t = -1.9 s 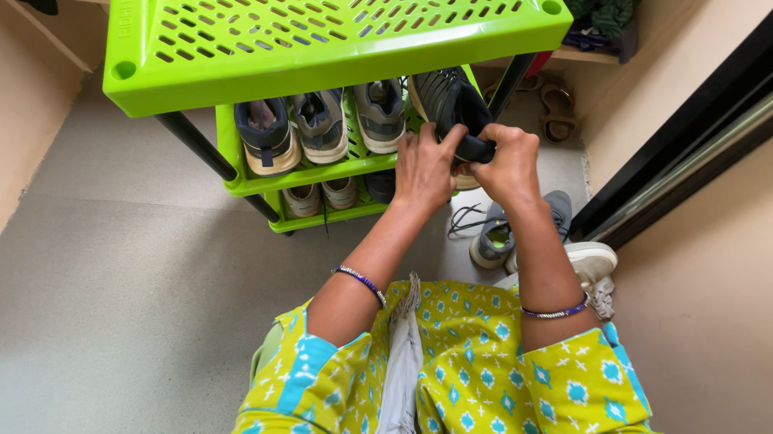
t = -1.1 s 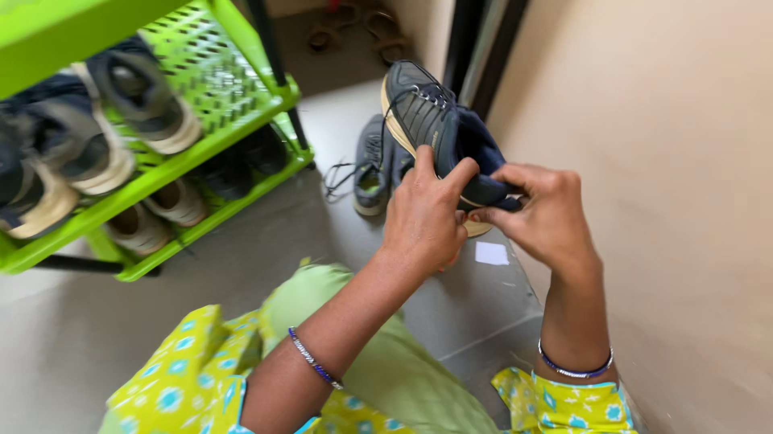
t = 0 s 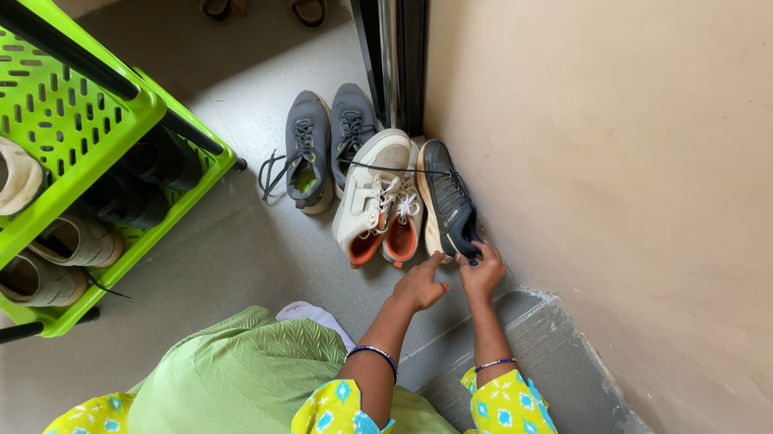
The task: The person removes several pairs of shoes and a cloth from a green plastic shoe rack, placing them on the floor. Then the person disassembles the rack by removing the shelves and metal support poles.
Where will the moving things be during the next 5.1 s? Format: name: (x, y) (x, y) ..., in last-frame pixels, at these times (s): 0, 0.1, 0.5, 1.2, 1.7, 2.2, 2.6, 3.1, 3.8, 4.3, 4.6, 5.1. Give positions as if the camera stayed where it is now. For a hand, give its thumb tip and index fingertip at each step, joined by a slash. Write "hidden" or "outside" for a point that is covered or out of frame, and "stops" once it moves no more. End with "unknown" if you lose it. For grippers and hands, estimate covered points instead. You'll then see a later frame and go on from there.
purple patterned cloth: hidden hidden hidden hidden (428, 187) (278, 138) (169, 237) (182, 291) stops
navy and grey sneaker: (14, 175) (14, 175) (14, 175) (14, 175) (14, 175) (14, 175) (14, 175) (16, 158) (15, 142) (6, 144) (79, 167) (329, 133)
white sneaker with orange lining: (372, 195) (372, 195) (372, 195) (354, 192) (347, 199) (292, 238) stops
white sneaker with orange lining: (406, 217) (406, 217) (406, 213) (396, 201) (401, 220) (405, 237) stops
left hand: (444, 286)/(439, 251) (434, 277)/(428, 246) (406, 284)/(404, 269) (388, 263)/(385, 256) (419, 233)/(392, 193) (239, 176)/(230, 177) (100, 277)/(86, 271) outside outside (0, 184)/outside (102, 215)/(84, 221) (373, 199)/(318, 189)
right hand: (459, 255)/(475, 242) (463, 253)/(476, 239) (425, 258)/(427, 244) (413, 254)/(414, 233) (447, 204)/(443, 185) (243, 191)/(238, 173) (115, 279)/(101, 272) (12, 203)/outside outside (14, 209)/outside (97, 250)/(67, 234) (384, 227)/(383, 213)

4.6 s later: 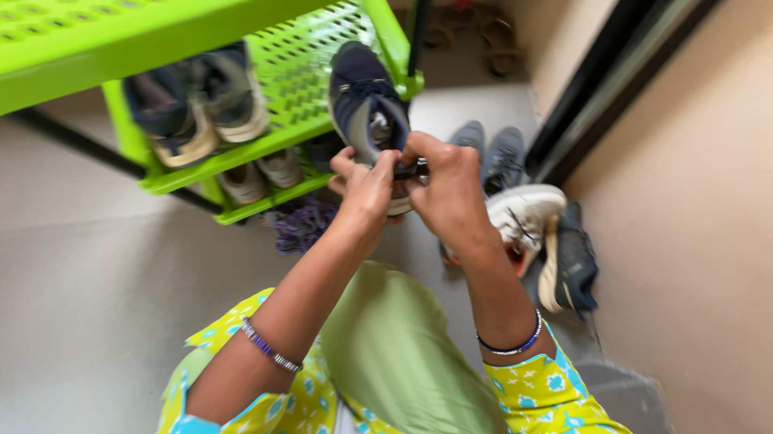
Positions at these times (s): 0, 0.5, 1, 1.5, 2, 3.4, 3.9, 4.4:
navy and grey sneaker: (368, 111) (526, 149) (588, 205) (573, 220) (561, 241) stops
navy and grey sneaker: (230, 94) (230, 94) (230, 94) (230, 94) (230, 94) (214, 116) (229, 112) (253, 108)
left hand: (399, 150)/(351, 149) (560, 210)/(505, 188) (608, 274)/(577, 238) (601, 250)/(587, 234) (421, 141)/(427, 135) (181, 131)/(179, 123) (206, 110)/(202, 126) (262, 130)/(269, 141)
right hand: (410, 173)/(408, 155) (586, 233)/(595, 221) (613, 274)/(619, 269) (560, 275)/(575, 269) (412, 327)/(413, 311) (217, 169)/(191, 108) (242, 139)/(224, 115) (277, 166)/(265, 140)

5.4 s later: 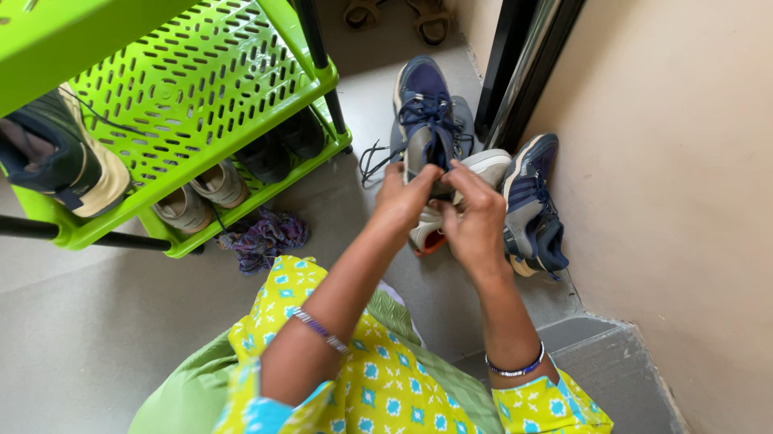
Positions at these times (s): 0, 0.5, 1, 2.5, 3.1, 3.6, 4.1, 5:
navy and grey sneaker: (425, 125) (444, 134) (440, 142) (450, 139) stops
dark sneaker with cream sole: (60, 157) (60, 157) (60, 157) (50, 176) (68, 166) (84, 161) (142, 149) (420, 137)
left hand: (435, 171)/(405, 164) (452, 157)/(431, 158) (413, 159)/(423, 171) (39, 227)/outside (55, 205)/(2, 180) (86, 202)/(41, 188) (114, 225)/(76, 204) (432, 195)/(416, 168)
right hand: (447, 202)/(446, 178) (458, 155)/(458, 151) (425, 171)/(424, 150) (56, 213)/outside (61, 195)/(21, 178) (84, 195)/(47, 176) (136, 215)/(116, 187) (449, 190)/(444, 164)

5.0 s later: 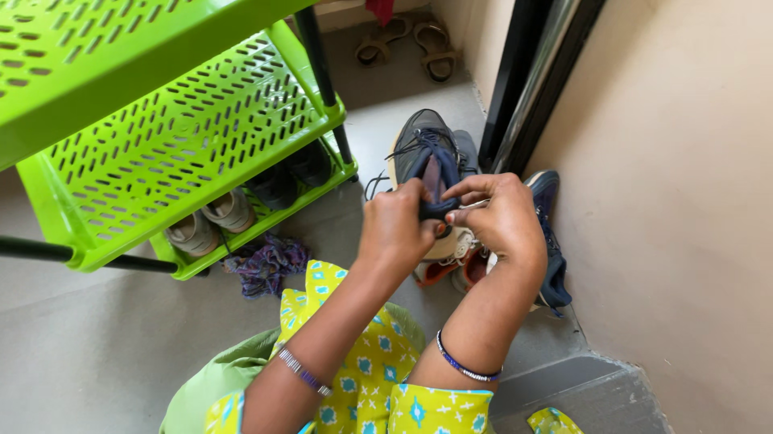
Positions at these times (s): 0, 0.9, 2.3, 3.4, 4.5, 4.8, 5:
dark sneaker with cream sole: (428, 169) (455, 165) (462, 173) stops
black sneaker: (310, 164) (310, 164) (316, 185) (352, 207) (554, 183) (542, 187) (538, 188)
left hand: (437, 222)/(422, 198) (469, 189)/(454, 168) (306, 195)/(296, 192) (358, 246)/(351, 253) (535, 252)/(525, 217) (529, 246)/(522, 224) (524, 236)/(520, 217)
right hand: (453, 218)/(448, 195) (470, 188)/(478, 174) (309, 187)/(308, 175) (379, 267)/(372, 252) (557, 257)/(560, 250) (546, 257)/(561, 244) (535, 258)/(564, 232)

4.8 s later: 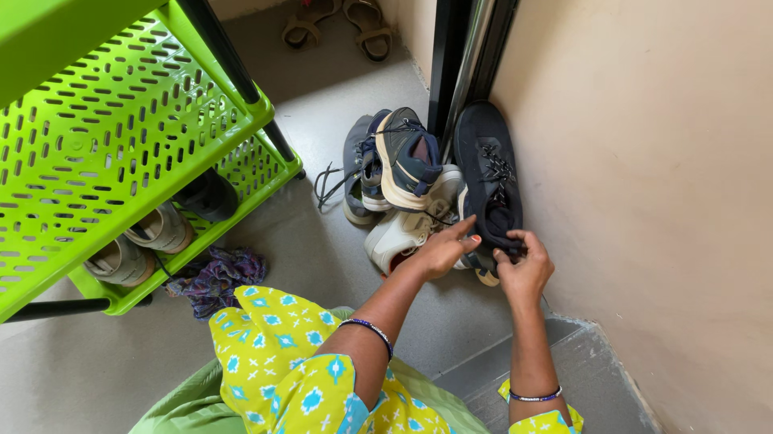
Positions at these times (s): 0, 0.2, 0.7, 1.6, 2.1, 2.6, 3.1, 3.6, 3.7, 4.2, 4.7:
black sneaker: (488, 176) (483, 178) (472, 199) stops
black sneaker: (208, 194) (208, 194) (208, 194) (209, 228) (238, 226) (294, 212) (414, 168) (506, 160) (513, 162) (516, 177) (516, 177)
left hand: (478, 241)/(471, 216) (472, 232)/(468, 209) (410, 209)/(413, 205) (202, 243)/(208, 239) (266, 246)/(245, 253) (309, 260)/(282, 246) (411, 238)/(385, 205) (519, 250)/(498, 202) (525, 251)/(497, 210) (482, 226)/(469, 208) (408, 216)/(401, 208)
right hand: (497, 250)/(511, 235) (486, 253)/(512, 223) (411, 248)/(420, 223) (207, 234)/(200, 204) (261, 267)/(260, 248) (324, 288)/(326, 268) (422, 265)/(435, 252) (524, 236)/(544, 209) (527, 231)/(562, 195) (536, 231)/(580, 203) (392, 236)/(397, 218)

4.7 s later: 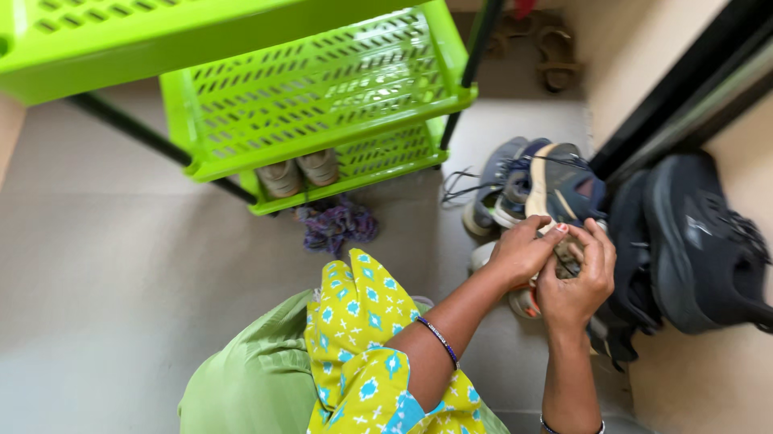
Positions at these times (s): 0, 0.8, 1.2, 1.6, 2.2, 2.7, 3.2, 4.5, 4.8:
light grey lace-up shoe: (319, 166) (309, 181) (329, 179) (375, 192) (492, 166) (477, 149) (476, 149) (472, 161) (472, 161)
light grey lace-up shoe: (280, 178) (280, 178) (280, 178) (280, 178) (280, 178) (280, 178) (280, 178) (259, 187) (285, 184)
left hand: (563, 228)/(546, 219) (309, 191)/(312, 186) (318, 185)/(320, 188) (382, 220)/(371, 222) (483, 193)/(467, 181) (476, 174)/(472, 176) (460, 169)/(466, 178) (266, 199)/(261, 200) (290, 194)/(287, 200)
right hand: (554, 240)/(570, 225) (313, 197)/(300, 163) (340, 201)/(332, 185) (394, 249)/(386, 231) (487, 225)/(487, 203) (468, 181)/(470, 176) (469, 182)/(465, 161) (273, 209)/(260, 176) (293, 206)/(289, 195)

